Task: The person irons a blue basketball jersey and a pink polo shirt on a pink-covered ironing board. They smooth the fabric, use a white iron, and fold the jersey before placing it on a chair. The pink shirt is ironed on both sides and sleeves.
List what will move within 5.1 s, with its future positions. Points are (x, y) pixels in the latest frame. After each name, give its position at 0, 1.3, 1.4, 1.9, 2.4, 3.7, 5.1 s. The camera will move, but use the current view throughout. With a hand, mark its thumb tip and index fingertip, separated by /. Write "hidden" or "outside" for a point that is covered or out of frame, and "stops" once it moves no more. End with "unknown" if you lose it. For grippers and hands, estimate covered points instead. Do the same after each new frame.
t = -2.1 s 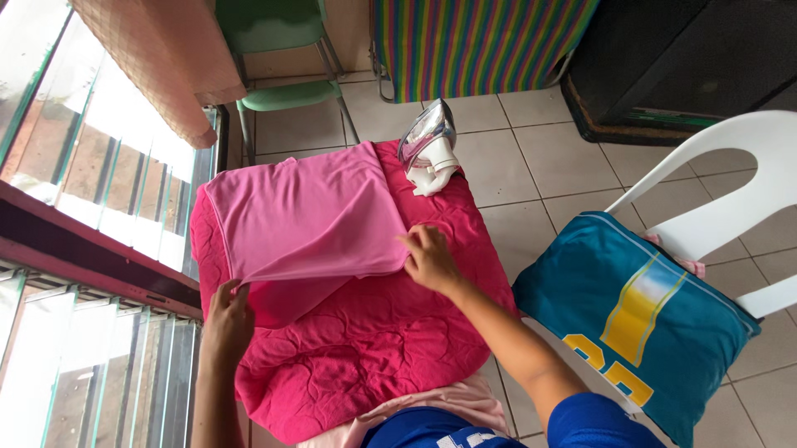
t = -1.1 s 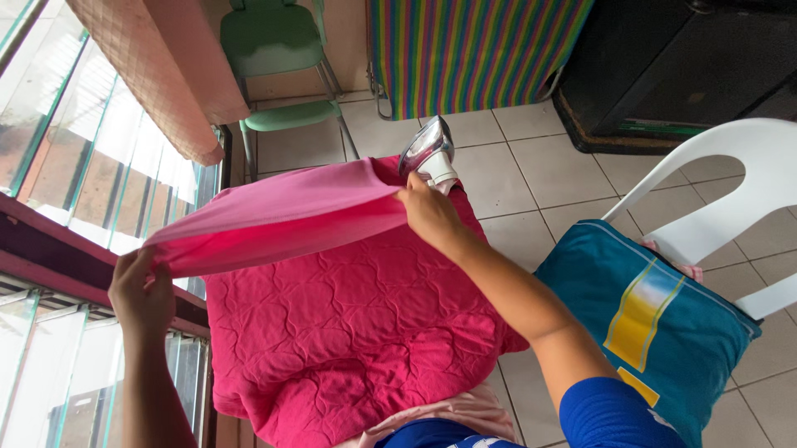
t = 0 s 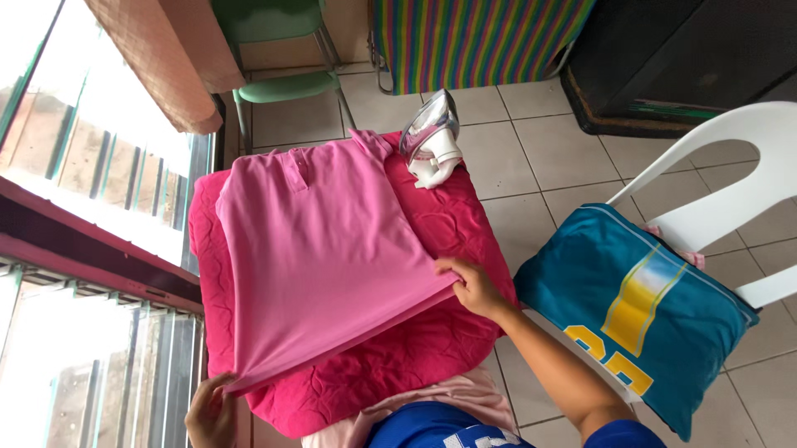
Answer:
white clothes iron: (432, 141) (432, 141) (432, 141) (432, 141) (436, 141) (402, 243) (367, 245)
left hand: (228, 387)/(225, 375) (248, 267)/(239, 277) (247, 267)/(237, 276) (308, 261)/(292, 245) (397, 268)/(390, 238) (355, 257)/(343, 232) (305, 220)/(295, 206)
right hand: (459, 280)/(442, 268) (413, 233)/(422, 233) (414, 233)/(422, 234) (432, 190)/(455, 174) (442, 152)/(440, 154) (394, 222)/(402, 197) (355, 223)/(364, 195)

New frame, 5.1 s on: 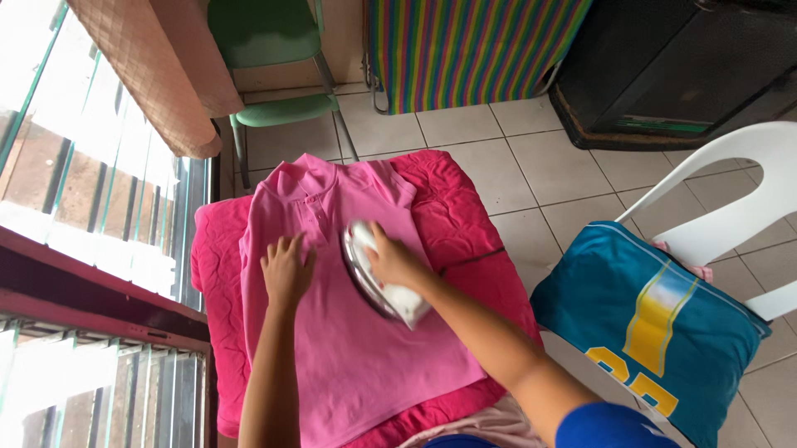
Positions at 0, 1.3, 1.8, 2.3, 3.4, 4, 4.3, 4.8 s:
white clothes iron: (382, 274) (355, 221) (430, 290) (413, 237) (400, 284) (368, 252) (410, 308) (371, 273)
left hand: (315, 249)/(304, 235) (333, 247)/(320, 242) (374, 295)/(362, 274) (373, 297)/(364, 271) (336, 301)/(332, 277) (312, 312)/(299, 286) stops
right hand: (368, 251)/(375, 221) (341, 197)/(352, 172) (417, 268)/(423, 237) (401, 214)/(405, 193) (383, 262)/(385, 233) (352, 230)/(356, 206) (397, 300)/(382, 267) (355, 269)/(343, 241)

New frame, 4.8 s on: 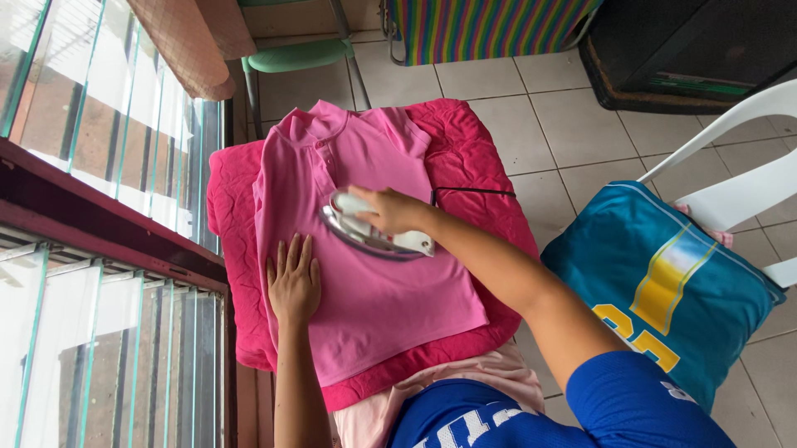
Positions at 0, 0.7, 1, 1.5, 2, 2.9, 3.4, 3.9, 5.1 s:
white clothes iron: (375, 225) (369, 232) (421, 258) (377, 185) (415, 220) (432, 211) (430, 198) (476, 240) (475, 117)
left hand: (313, 261)/(305, 236) (307, 262)/(300, 239) (317, 263)/(298, 239) (356, 247)/(342, 223) (359, 241)/(346, 221) (375, 229)/(364, 204) (372, 231)/(360, 205) (397, 229)/(382, 200) (459, 272)/(453, 269)
right hand: (359, 220)/(349, 193) (349, 228)/(346, 200) (401, 239)/(405, 218) (365, 158)/(375, 144) (402, 200)/(409, 177) (419, 194)/(421, 175) (418, 178)/(423, 158) (462, 216)/(471, 197) (461, 165)/(478, 154)

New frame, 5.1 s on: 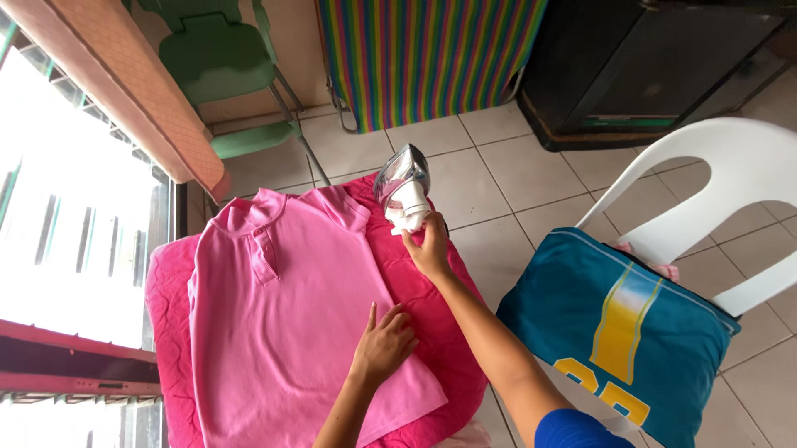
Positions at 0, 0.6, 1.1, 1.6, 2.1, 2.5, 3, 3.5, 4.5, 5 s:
pink polo shirt: (294, 329) (277, 341) (249, 337) (132, 208) (245, 318) (251, 317) (254, 316) (253, 309) (259, 291) (250, 312)
left hand: (414, 342)/(409, 338) (331, 349)/(331, 332) (176, 337)/(196, 321) outside outside/(250, 442) (316, 393)/(314, 365) (338, 338)/(334, 329) (325, 212)/(300, 207) (326, 207)/(316, 183) (361, 325)/(378, 313)
right hand: (405, 230)/(419, 218) (363, 265)/(358, 232) (315, 208)/(321, 200) (268, 108)/(268, 93) (376, 322)/(373, 315) (379, 261)/(386, 256) (390, 274)/(400, 279) (388, 278)/(402, 284) (396, 273)/(401, 275) (393, 275)/(404, 272)

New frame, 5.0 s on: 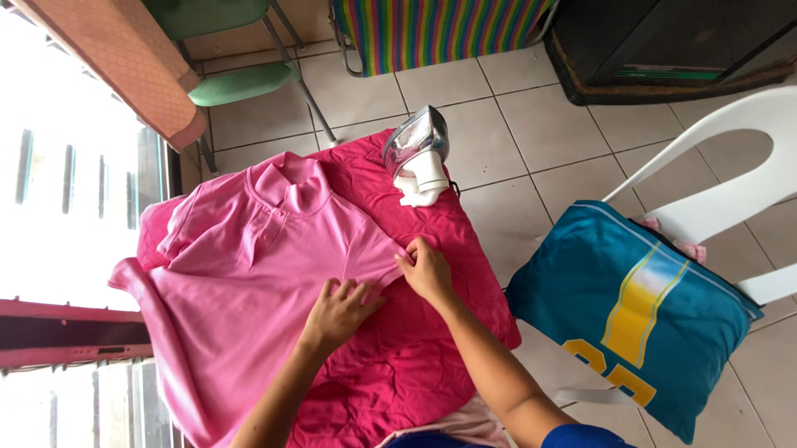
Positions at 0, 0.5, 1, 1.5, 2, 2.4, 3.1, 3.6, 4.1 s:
white clothes iron: (418, 156) (418, 156) (418, 156) (423, 152) (373, 286) (374, 273) (371, 313) (379, 298) (374, 289)
left hand: (363, 307)/(381, 294) (357, 310)/(363, 302) (343, 331)/(345, 308) (317, 326)/(321, 315) (311, 320)/(313, 313) stops
right hand: (398, 253)/(410, 250) (397, 254)/(404, 245) (409, 233)/(431, 214) (422, 171)/(424, 165) (373, 260)/(373, 264) (372, 244)/(375, 245) (366, 276)/(374, 278) (374, 266)/(382, 271) (370, 260)/(378, 265)

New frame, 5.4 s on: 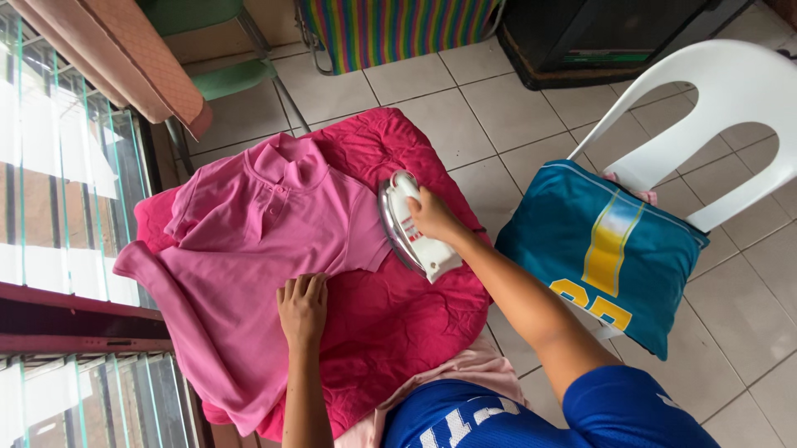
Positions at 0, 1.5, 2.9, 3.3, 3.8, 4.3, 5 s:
white clothes iron: (415, 227) (416, 222) (381, 257) (376, 242) (379, 232) (377, 235) (381, 259)
left hand: (324, 281)/(324, 273) (368, 271)/(370, 261) (329, 278)/(329, 270) stops
right hand: (408, 199)/(417, 201) (401, 203)/(412, 205) (377, 235)/(379, 234) (374, 218)/(379, 216) (372, 210)/(380, 213) (370, 212)/(379, 214) (371, 235)/(381, 236)

